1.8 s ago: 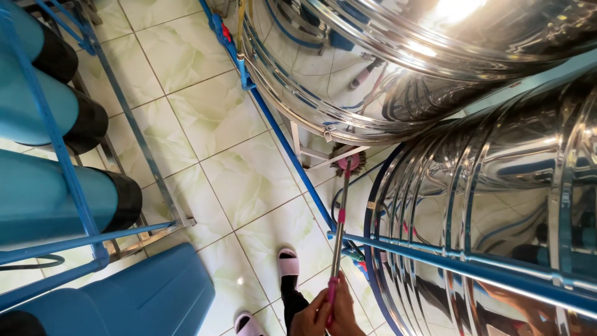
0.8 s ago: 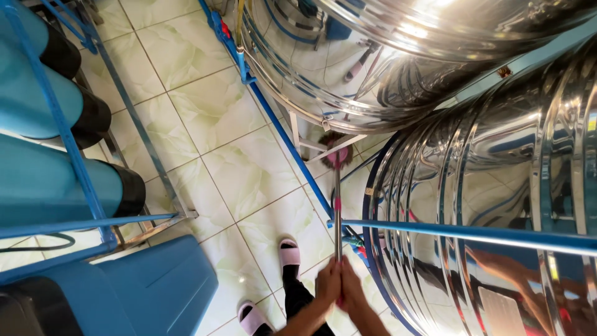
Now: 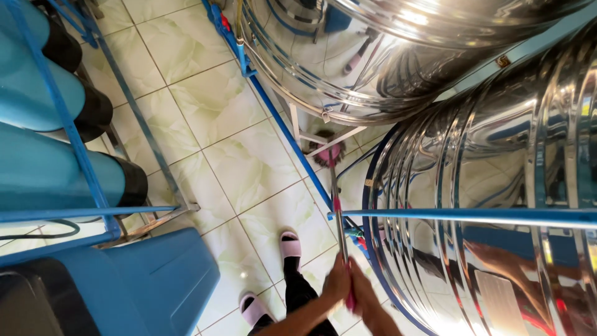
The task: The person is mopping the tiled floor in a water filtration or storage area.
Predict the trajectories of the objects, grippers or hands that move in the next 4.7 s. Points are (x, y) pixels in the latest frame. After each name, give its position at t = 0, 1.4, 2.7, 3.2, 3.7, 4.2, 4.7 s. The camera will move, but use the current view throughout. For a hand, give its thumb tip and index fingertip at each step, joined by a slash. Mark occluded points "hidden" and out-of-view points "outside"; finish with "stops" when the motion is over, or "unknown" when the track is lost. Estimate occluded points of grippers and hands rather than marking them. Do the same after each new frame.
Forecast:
pink spin mop with metal pole: (337, 205) (322, 231) (323, 302) (316, 306) (319, 241) (341, 187) (349, 139)
left hand: (346, 265)/(345, 256) (310, 287)/(309, 277) unknown
right hand: (352, 265)/(345, 256) (311, 283)/(301, 284) (309, 323)/(305, 331) (300, 335)/outside (310, 262)/(304, 266) (359, 229)/(351, 232) (355, 167)/(352, 170)

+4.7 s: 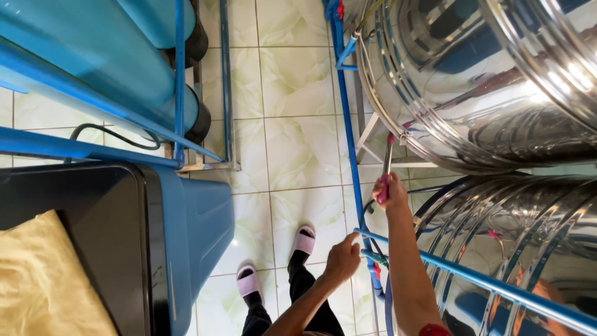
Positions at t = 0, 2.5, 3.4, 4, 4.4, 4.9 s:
pink spin mop with metal pole: (389, 147) (329, 292) (300, 187) (252, 206) (246, 179) (245, 165)
left hand: (358, 245)/(359, 233) outside (310, 242)/(317, 247) (291, 229)/(299, 234) (285, 209)/(266, 205) (272, 203)/(267, 198)
right hand: (387, 177)/(383, 178) outside (315, 256)/(318, 239) (300, 256)/(299, 244) (284, 232)/(285, 222) (269, 225)/(272, 216)

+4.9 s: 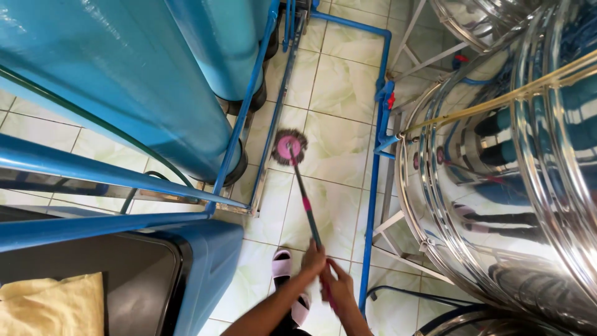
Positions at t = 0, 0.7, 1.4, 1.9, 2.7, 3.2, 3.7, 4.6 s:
pink spin mop with metal pole: (307, 204) (345, 203) (317, 174) (307, 151) (293, 149) (270, 117) (277, 171) (298, 87)
left hand: (322, 245)/(317, 239) (398, 263)/(391, 251) (359, 212)/(361, 207) (349, 168)/(352, 165) (329, 172)/(324, 174) (298, 146)/(299, 145) (324, 175)/(332, 177) (314, 116)/(318, 119)
right hand: (325, 267)/(325, 259) (410, 297)/(401, 262) (379, 247)/(374, 219) (363, 181)/(347, 170) (340, 189)/(330, 174) (292, 148)/(286, 144) (331, 182)/(317, 180) (314, 123)/(309, 118)

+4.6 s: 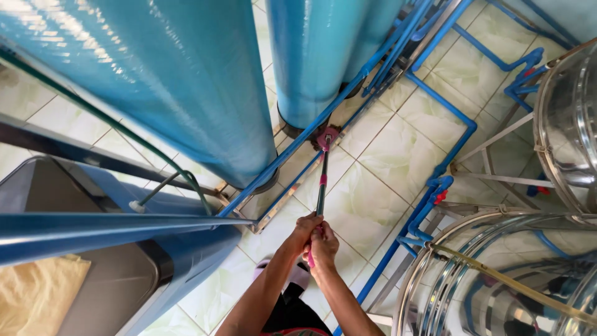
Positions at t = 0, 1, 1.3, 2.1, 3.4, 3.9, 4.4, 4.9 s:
pink spin mop with metal pole: (323, 181) (305, 153) (298, 177) (292, 187) (313, 236) (278, 293) (273, 263) (236, 240)
left hand: (321, 215)/(323, 219) (302, 194)/(302, 194) (295, 220)/(295, 223) (296, 233)/(297, 233) (328, 278)/(332, 286) (321, 309)/(329, 317) (312, 289)/(314, 293) (253, 269)/(247, 271)
right hand: (314, 227)/(314, 219) (300, 203)/(299, 194) (290, 237)/(295, 222) (297, 250)/(297, 236) (333, 306)/(328, 290) outside outside/(309, 314) (271, 281)/(265, 279)

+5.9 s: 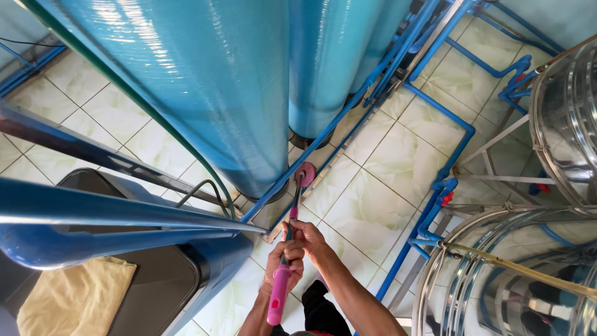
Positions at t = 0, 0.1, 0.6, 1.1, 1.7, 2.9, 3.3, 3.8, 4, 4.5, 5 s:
pink spin mop with metal pole: (294, 214) (294, 215) (301, 228) (337, 271) (328, 249) (369, 165) (359, 236) (405, 242) (400, 261) (395, 264) (407, 243)
left hand: (289, 241)/(288, 244) (288, 245)/(285, 249) (298, 276)/(294, 279) outside/(344, 331) (329, 314)/(326, 292) (360, 213)/(354, 197) (333, 284)/(332, 263) (382, 286)/(372, 271) (370, 334)/(368, 308) outside/(374, 321) (396, 293)/(387, 290)
right hand: (292, 217)/(285, 223) (291, 218)/(285, 224) (297, 237)/(292, 241) (336, 271)/(332, 272) (322, 269)/(315, 281) (372, 229)/(365, 225) (343, 269)/(335, 268) (382, 272)/(378, 270) (378, 304)/(370, 302) (377, 315)/(372, 309) (394, 294)/(387, 296)

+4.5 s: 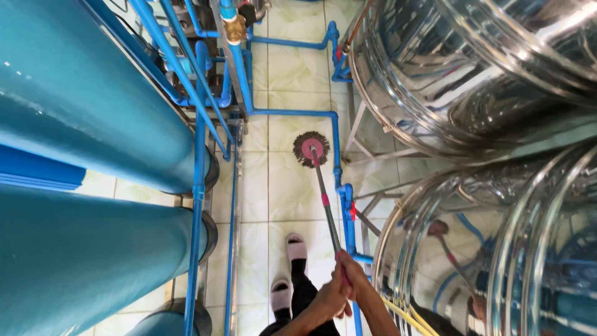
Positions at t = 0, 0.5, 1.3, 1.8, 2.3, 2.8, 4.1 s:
pink spin mop with metal pole: (326, 201) (320, 178) (342, 139) (344, 102) (316, 32) (315, 24) (276, 64)
left hand: (349, 286)/(338, 262) (336, 226)/(331, 228) (357, 180)/(358, 182) (385, 147)/(385, 148) (324, 65)/(327, 70) (321, 60)/(320, 61) (291, 105)/(294, 106)
right hand: (342, 253)/(338, 251) (338, 227)/(333, 234) (356, 185)/(355, 186) (379, 158)/(375, 142) (329, 54)/(324, 55) (325, 59)/(320, 59) (295, 96)/(293, 97)

